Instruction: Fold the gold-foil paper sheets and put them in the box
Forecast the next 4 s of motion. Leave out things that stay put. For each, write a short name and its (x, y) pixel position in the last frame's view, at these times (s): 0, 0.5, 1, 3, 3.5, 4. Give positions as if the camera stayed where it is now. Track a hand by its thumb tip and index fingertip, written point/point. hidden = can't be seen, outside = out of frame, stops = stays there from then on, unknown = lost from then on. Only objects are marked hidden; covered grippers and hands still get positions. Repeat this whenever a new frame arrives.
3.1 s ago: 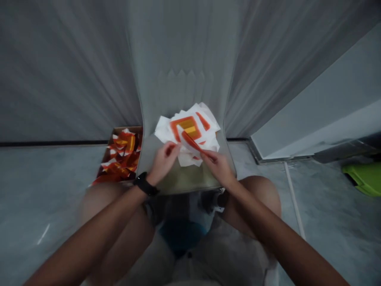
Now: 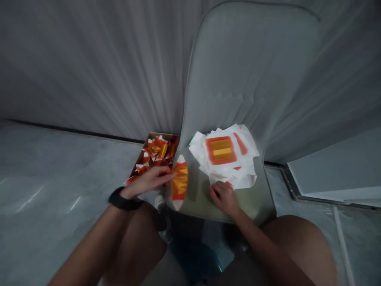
cardboard box of folded paper ingots: (154, 157) (154, 157) (154, 157) (154, 157) (156, 168) (140, 178)
right hand: (211, 186)/(214, 195) (209, 187)/(210, 194) (209, 188)/(210, 194) (211, 188)/(213, 194) (160, 209)/(159, 214) unknown

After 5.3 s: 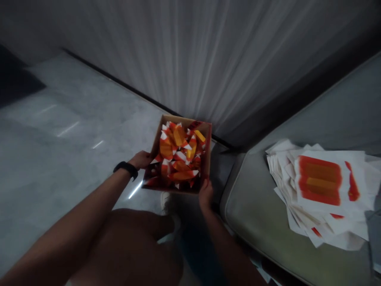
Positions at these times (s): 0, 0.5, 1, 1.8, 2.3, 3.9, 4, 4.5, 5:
cardboard box of folded paper ingots: (180, 154) (181, 154) (182, 154) (184, 153) (184, 151) (193, 150) stops
white paper sheet with orange and gold foil: (325, 180) (325, 180) (325, 180) (325, 180) (325, 180) (325, 180) (325, 180) (305, 171) (339, 240)

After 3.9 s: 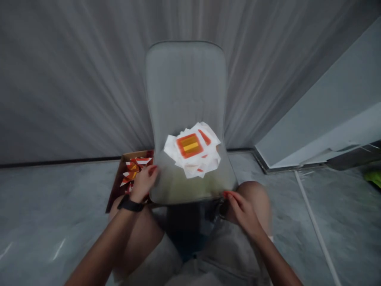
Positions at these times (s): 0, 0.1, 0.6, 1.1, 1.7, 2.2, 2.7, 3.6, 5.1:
white paper sheet with orange and gold foil: (192, 144) (192, 144) (189, 146) (179, 173) (189, 197) (174, 175) (180, 189) (182, 186) (182, 181)
left hand: (156, 170)/(157, 167) (160, 170)/(161, 168) (166, 154)/(169, 155) (172, 169)/(164, 155) (171, 195)/(176, 192) (155, 173)/(159, 172) (167, 189)/(167, 189) (176, 200)/(177, 189) (176, 191)/(177, 179)
right hand: (229, 195)/(223, 192) (221, 172)/(217, 171) (197, 141)/(201, 136) (199, 174)/(195, 177) (209, 196)/(202, 193) (199, 174)/(189, 172) (198, 192)/(200, 194) (196, 192)/(190, 190) (190, 189)/(187, 180)

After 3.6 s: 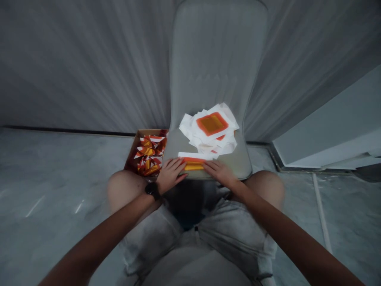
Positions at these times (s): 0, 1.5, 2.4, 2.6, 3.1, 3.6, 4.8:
left hand: (186, 174)/(189, 164) (187, 166)/(190, 155) (187, 165)/(189, 162) (187, 168)/(190, 166) (186, 168)/(192, 164) (187, 175)/(190, 161) (193, 175)/(194, 168)
right hand: (207, 170)/(201, 167) (201, 166)/(199, 159) (202, 165)/(202, 165) (203, 169)/(202, 169) (204, 169)/(202, 166) (198, 180)/(203, 164) (198, 159)/(197, 160)

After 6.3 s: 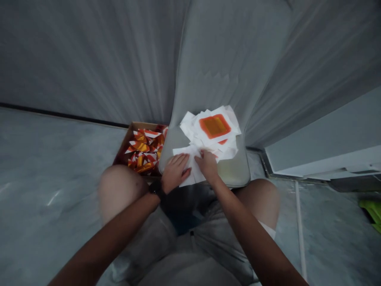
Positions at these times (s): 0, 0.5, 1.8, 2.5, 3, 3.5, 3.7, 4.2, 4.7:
white paper sheet with orange and gold foil: (192, 165) (187, 167) (188, 165) (188, 165) (188, 166) (186, 167) (187, 167) (188, 171) (190, 174)
left hand: (190, 169)/(192, 157) (181, 158)/(183, 149) (189, 164)/(188, 150) (191, 168)/(190, 152) (184, 155)/(184, 143) (184, 155)/(187, 150) (184, 156)/(188, 150) (184, 152)/(186, 148) (180, 162)/(181, 161)
right hand: (197, 156)/(199, 152) (190, 154)/(186, 160) (191, 176)/(191, 164) (192, 152)/(192, 154) (190, 150)/(187, 148) (187, 156)/(185, 153) (187, 155)/(185, 154) (186, 155)/(186, 156) (187, 160)/(187, 163)

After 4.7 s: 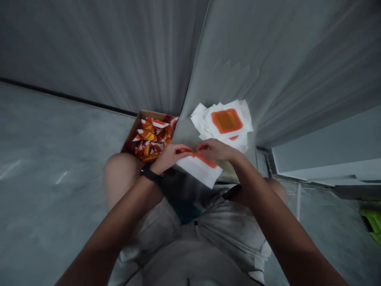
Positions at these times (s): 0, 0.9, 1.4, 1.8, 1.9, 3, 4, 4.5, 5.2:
white paper sheet with orange and gold foil: (200, 166) (189, 146) (188, 146) (196, 149) (196, 149) (195, 149) (183, 149) (184, 151) (181, 154)
left hand: (191, 153)/(192, 152) (182, 153)/(181, 158) (182, 155)/(177, 163) (186, 159)/(184, 159) (185, 159)/(184, 159) (181, 179)/(187, 166) (190, 167)/(193, 157) (185, 156)/(190, 146) (172, 142)/(169, 142)
right hand: (198, 152)/(197, 154) (191, 164)/(188, 156) (189, 160)/(186, 160) (189, 164)/(189, 164) (189, 166)/(188, 165) (189, 163)/(188, 156) (198, 144)/(199, 144) (184, 137)/(185, 137) (184, 144)/(181, 141)

